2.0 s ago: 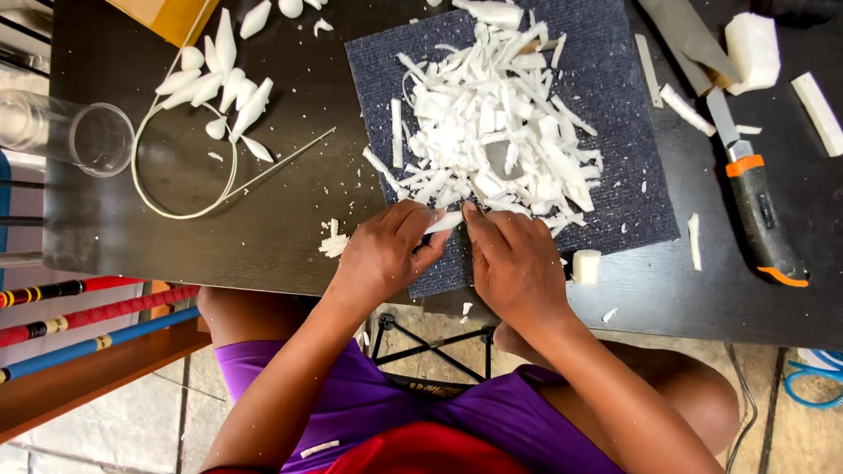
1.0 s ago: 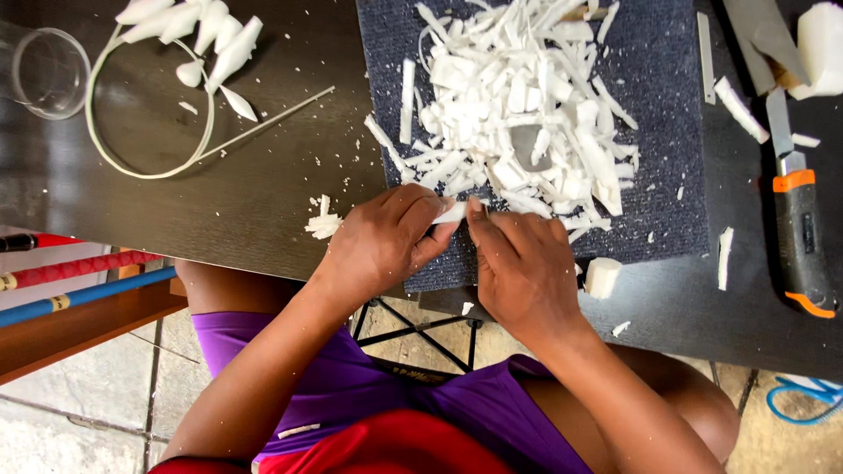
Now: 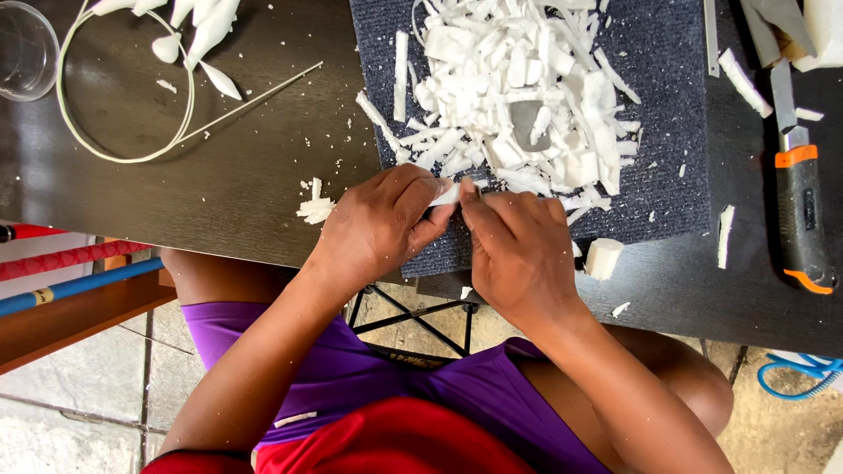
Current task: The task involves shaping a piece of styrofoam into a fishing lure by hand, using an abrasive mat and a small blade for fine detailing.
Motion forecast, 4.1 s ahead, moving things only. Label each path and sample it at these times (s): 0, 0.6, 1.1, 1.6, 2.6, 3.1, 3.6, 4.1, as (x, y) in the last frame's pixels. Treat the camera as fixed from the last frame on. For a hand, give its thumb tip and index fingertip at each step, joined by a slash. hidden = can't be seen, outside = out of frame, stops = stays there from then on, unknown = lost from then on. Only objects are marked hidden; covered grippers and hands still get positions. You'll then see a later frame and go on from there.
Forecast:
small piece of sandpaper: (478, 184) (476, 176) (463, 178) (480, 172) (475, 168) (476, 176) (473, 177) (508, 164)
right hand: (474, 216)/(461, 205) (485, 205)/(467, 190) (488, 211)/(465, 193) (490, 194)/(475, 172) (488, 196)/(472, 175) (488, 211)/(465, 193) (487, 216)/(460, 197) (530, 186)/(515, 150)

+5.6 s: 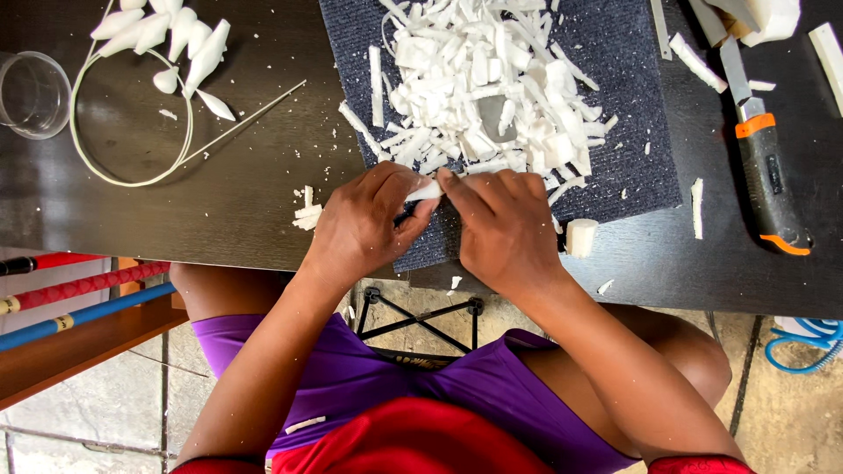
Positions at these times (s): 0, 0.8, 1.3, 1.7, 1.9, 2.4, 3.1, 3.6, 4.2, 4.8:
small piece of sandpaper: (450, 171) (475, 176) (466, 207) (476, 206) (460, 186) (438, 179) (449, 170) stops
right hand: (466, 201)/(443, 184) (483, 195)/(464, 179) (469, 210)/(474, 202) (465, 215)/(469, 203) (467, 197)/(459, 184) (439, 209)/(435, 185) (457, 192)/(451, 185) (454, 197)/(444, 190) (468, 185)/(449, 164) (466, 194)/(453, 186)

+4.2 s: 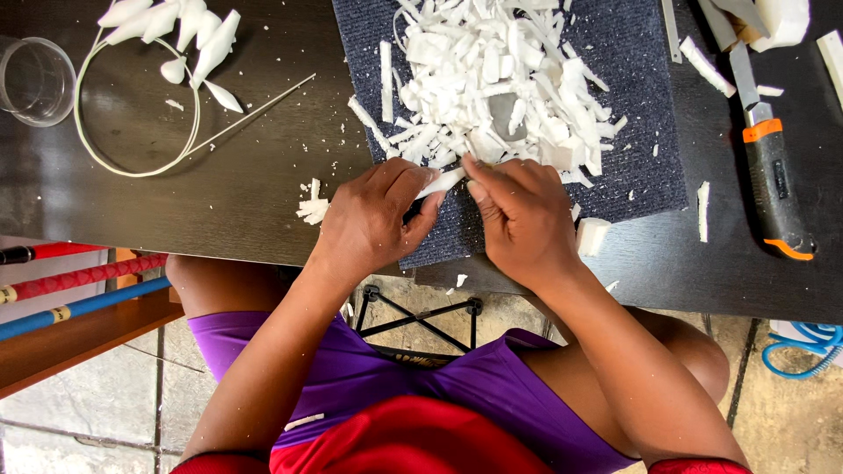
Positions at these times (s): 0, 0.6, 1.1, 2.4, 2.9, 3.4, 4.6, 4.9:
small piece of sandpaper: (468, 163) (464, 165) (471, 160) (449, 172) (471, 163) (470, 162) hidden hidden
left hand: (435, 194)/(435, 177) (440, 195)/(433, 181) (438, 196)/(431, 184) (436, 192)/(429, 195) (437, 193)/(432, 186) (434, 195)/(417, 204) stops
right hand: (478, 183)/(459, 161) (476, 191)/(462, 183) (481, 190)/(466, 179) (471, 207)/(451, 195) (476, 192)/(465, 180) (480, 194)/(465, 182) (466, 212)/(445, 195) (469, 213)/(446, 195)

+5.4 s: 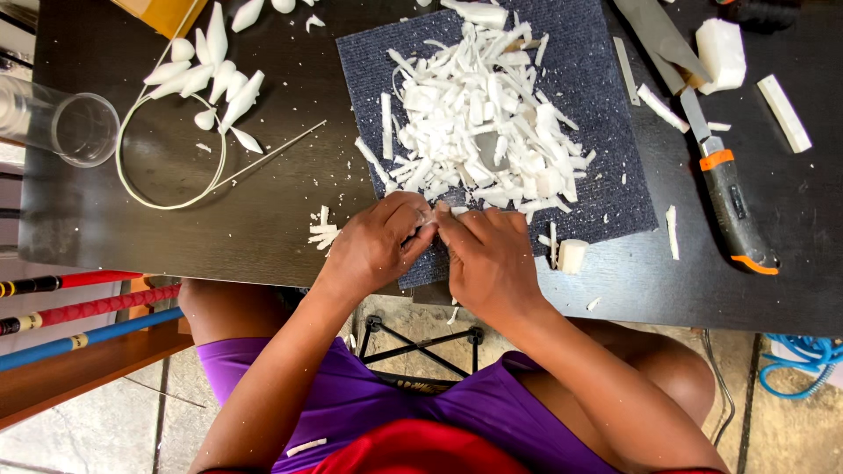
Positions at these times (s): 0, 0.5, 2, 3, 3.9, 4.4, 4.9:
small piece of sandpaper: hidden (456, 195) hidden (453, 192) (451, 192) (465, 181) (432, 195)
left hand: (431, 223)/(414, 230) (432, 222)/(427, 210) (430, 219)/(423, 209) stops
right hand: (451, 234)/(438, 221) (462, 219)/(452, 205) (450, 229)/(435, 215) (466, 213)/(450, 202) (462, 219)/(451, 205) (473, 203)/(460, 185) (449, 222)/(433, 212)

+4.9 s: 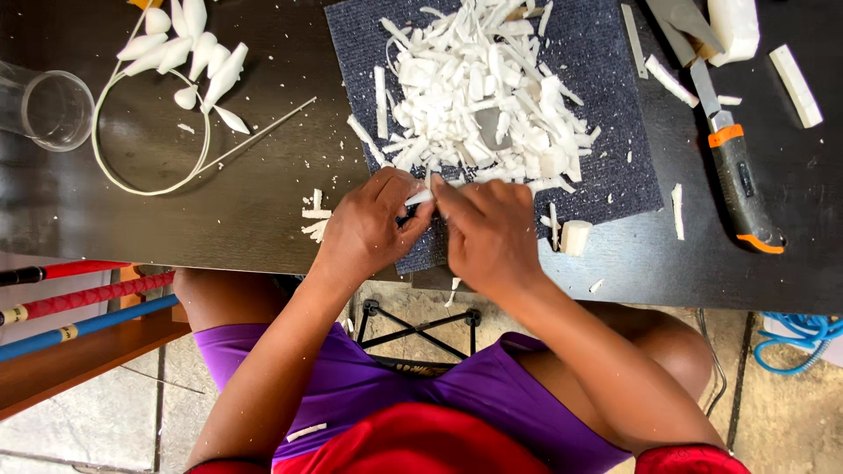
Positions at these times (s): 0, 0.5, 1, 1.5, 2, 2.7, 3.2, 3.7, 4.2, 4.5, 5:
tapered white styrofoam lure: (420, 196) (425, 190) (412, 169) (445, 197) (434, 183) (424, 211) (421, 214) (417, 215) (419, 214) (413, 218) (421, 214)
small piece of sandpaper: (432, 179) (457, 171) (472, 167) (486, 169) (482, 182) (441, 183) (445, 194) (439, 194) (439, 194) (430, 203) (443, 176)
left hand: (424, 204)/(421, 190) (423, 201)/(420, 181) (394, 177)/(400, 165) (422, 200)/(426, 202) (440, 197)/(438, 175) (425, 223)/(419, 200) (419, 225)/(415, 203) (420, 223)/(413, 207) (420, 221)/(411, 209) (417, 222)/(411, 211) (418, 227)/(414, 205)
right hand: (450, 207)/(433, 197) (471, 188)/(454, 170) (483, 189)/(472, 161) (475, 206)/(494, 159) (468, 213)/(489, 170) (460, 197)/(452, 170) (451, 209)/(435, 190) (444, 211)/(434, 204) (453, 214)/(435, 210) (434, 219)/(424, 215) (465, 194)/(447, 178)

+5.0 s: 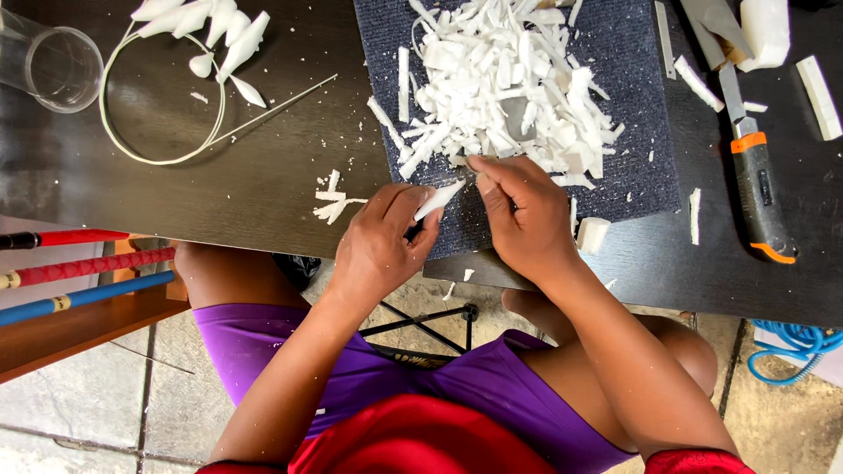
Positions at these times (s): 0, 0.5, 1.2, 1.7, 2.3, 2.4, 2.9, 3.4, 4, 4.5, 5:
small piece of sandpaper: (462, 162) (479, 173) (456, 184) (530, 147) (483, 185) (493, 179) (516, 199) stops
orange and black utility knife: (753, 169) (753, 169) (753, 169) (753, 169) (753, 169) (753, 169) (751, 157) (741, 178) (486, 304) (480, 303) (478, 294)
left hand: (434, 212)/(432, 190) (437, 212)/(433, 195) (436, 211)/(430, 195) (435, 211)/(434, 193) (442, 214)/(441, 195) (441, 212)/(437, 195) (441, 210)/(437, 192) (441, 213)/(439, 198) stops
right hand: (486, 180)/(470, 163) (485, 192)/(470, 181) (469, 205)/(452, 194) (543, 163)/(522, 147) (489, 205)/(478, 182) (500, 196)/(489, 178) (709, 174)/(760, 143) (731, 182)/(774, 135) (488, 311)/(495, 269) (483, 307)/(486, 267) (479, 299)/(481, 258)

